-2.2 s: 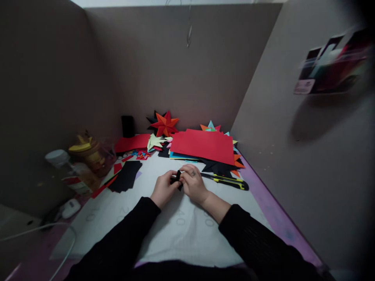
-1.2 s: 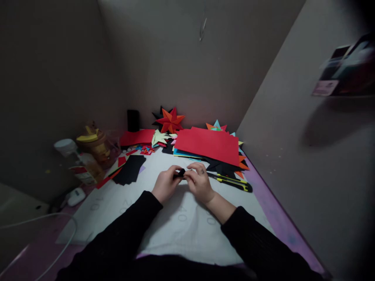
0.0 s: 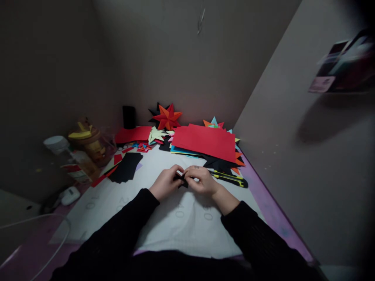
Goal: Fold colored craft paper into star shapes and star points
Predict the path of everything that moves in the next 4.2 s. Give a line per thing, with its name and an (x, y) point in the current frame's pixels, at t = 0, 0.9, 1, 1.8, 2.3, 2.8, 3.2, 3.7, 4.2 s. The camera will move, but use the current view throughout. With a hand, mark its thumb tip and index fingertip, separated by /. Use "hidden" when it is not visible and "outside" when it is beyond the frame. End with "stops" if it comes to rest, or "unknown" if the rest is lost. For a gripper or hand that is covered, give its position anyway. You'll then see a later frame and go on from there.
small black paper star: (182, 180) (182, 178) (182, 178) (181, 171) (181, 173) (180, 173) (181, 175) (181, 173) (181, 177)
left hand: (182, 181)/(184, 174) (184, 175)/(179, 175) (183, 175)/(179, 175) (181, 175)/(182, 173) (181, 175)/(182, 173) (181, 175)/(182, 173) (183, 175)/(182, 173) (181, 168)/(178, 171) (182, 170)/(180, 174)
right hand: (188, 179)/(185, 182) (190, 161)/(184, 163) (190, 163)/(185, 163) (187, 172)/(182, 172) (186, 172)/(182, 173) (185, 172)/(182, 173) (188, 168)/(184, 165) (183, 171)/(185, 163) (183, 170)/(188, 175)

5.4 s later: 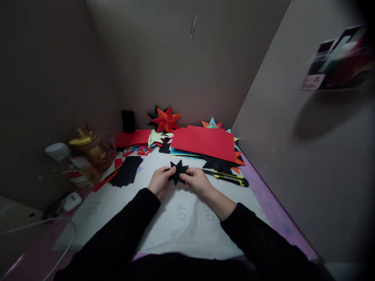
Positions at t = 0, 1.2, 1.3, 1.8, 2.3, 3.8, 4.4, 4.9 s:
small black paper star: (179, 172) (179, 165) (179, 165) (180, 165) (179, 165) (179, 165) (187, 135) (161, 125)
left hand: (177, 167)/(176, 171) (172, 164)/(172, 162) (172, 164)/(171, 162) (172, 164)/(171, 163) (170, 162)/(169, 168) (171, 166)/(170, 165) (169, 165)/(165, 166) (174, 186)/(178, 172)
right hand: (180, 175)/(183, 180) (190, 167)/(185, 165) (189, 168)/(184, 166) (189, 164)/(191, 169) (189, 163)/(192, 169) (189, 166)/(190, 165) (189, 140)/(193, 143) (165, 124)/(166, 125)

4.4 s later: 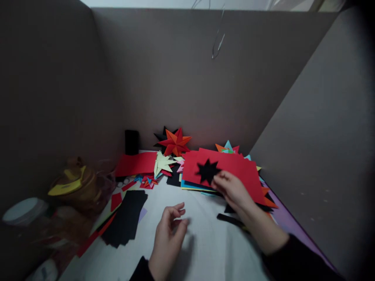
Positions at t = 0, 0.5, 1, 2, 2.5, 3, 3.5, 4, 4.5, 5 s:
small black paper star: (208, 171) (170, 148) (171, 149) (172, 153) stops
stack of black paper rectangles: (126, 218) (126, 218) (126, 218) (126, 218) (126, 218) (132, 210) (149, 210) (125, 219) (128, 213) (180, 224)
left hand: (186, 220)/(181, 219) (193, 252)/(195, 222) (194, 255)/(196, 222) (196, 259)/(199, 230) (160, 218)/(160, 211) (136, 219)/(127, 197) (158, 219)/(147, 197) (151, 215)/(144, 204) (126, 213)/(123, 211) (178, 220)/(170, 211)
right hand: (210, 178)/(214, 180) (175, 147)/(175, 147) unknown

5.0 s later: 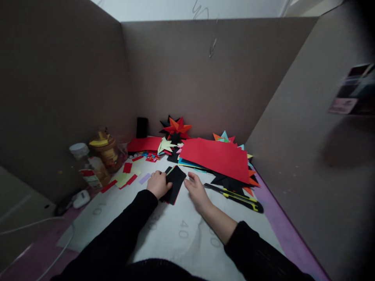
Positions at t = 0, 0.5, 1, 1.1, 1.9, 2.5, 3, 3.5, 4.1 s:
stack of black paper rectangles: (173, 185) (176, 169) (178, 179) (177, 180) (177, 172) (173, 173) (176, 170) (174, 176) (179, 182)
orange and red paper rectangles: hidden hidden hidden hidden hidden hidden hidden (162, 172) (169, 182)
left hand: (172, 182)/(167, 176) (176, 170)/(170, 159) (168, 183)/(162, 159) (168, 181)/(165, 161) (179, 177)/(182, 174) (176, 177)/(177, 172) (172, 175)/(174, 169) (177, 178)/(177, 172) (175, 179)/(179, 178)
right hand: (185, 179)/(188, 172) (179, 181)/(182, 170) (188, 182)/(185, 169) (188, 183)/(187, 170) (187, 178)/(188, 167) (183, 186)/(178, 181) (194, 172)/(192, 167) (181, 183)/(180, 170) (183, 181)/(185, 182)

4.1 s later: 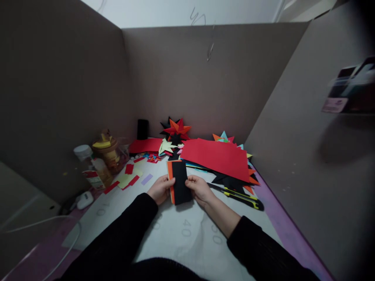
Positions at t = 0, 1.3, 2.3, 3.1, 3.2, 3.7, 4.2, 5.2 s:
stack of black paper rectangles: (181, 182) (188, 180) (127, 190) stops
orange and red paper rectangles: (171, 182) (157, 165) (173, 177) (134, 174) (134, 174) (148, 172) (141, 173) (141, 173)
red paper rectangle: hidden (167, 171) (185, 176) (181, 180) (181, 182) (183, 182) (178, 182) (179, 182)
left hand: (177, 179)/(181, 179) (164, 171)/(162, 165) (178, 177)/(171, 164) (174, 177)/(170, 168) (178, 180)/(175, 173) (152, 165)/(145, 155) (175, 181)/(172, 176) (175, 185)/(175, 182)
right hand: (184, 181)/(186, 182) (186, 180)/(189, 177) (188, 176)/(189, 174) (184, 179)/(181, 174) (183, 180)/(180, 173) (186, 178)/(186, 173) (181, 185)/(185, 178) (181, 184)/(177, 183)

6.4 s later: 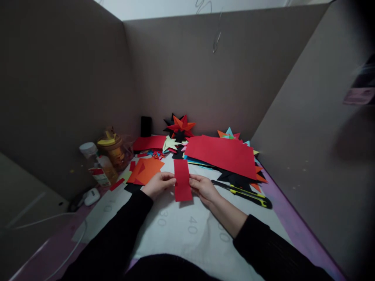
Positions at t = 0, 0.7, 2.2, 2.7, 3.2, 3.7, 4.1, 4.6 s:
red paper rectangle: (183, 180) (178, 181) (174, 183) (182, 180) stops
red paper rectangle: hidden (167, 188) (148, 175) stops
left hand: (178, 180)/(179, 182) (168, 174)/(165, 178) (173, 174)/(169, 172) (181, 177)/(180, 172) (183, 179)/(181, 185) (180, 179)/(179, 187) stops
right hand: (187, 180)/(185, 176) (187, 180)/(188, 177) (187, 190)/(178, 185) (185, 180)/(192, 183) (187, 178)/(194, 182) (187, 178)/(194, 182) (189, 176)/(193, 181) (190, 176)/(193, 173)

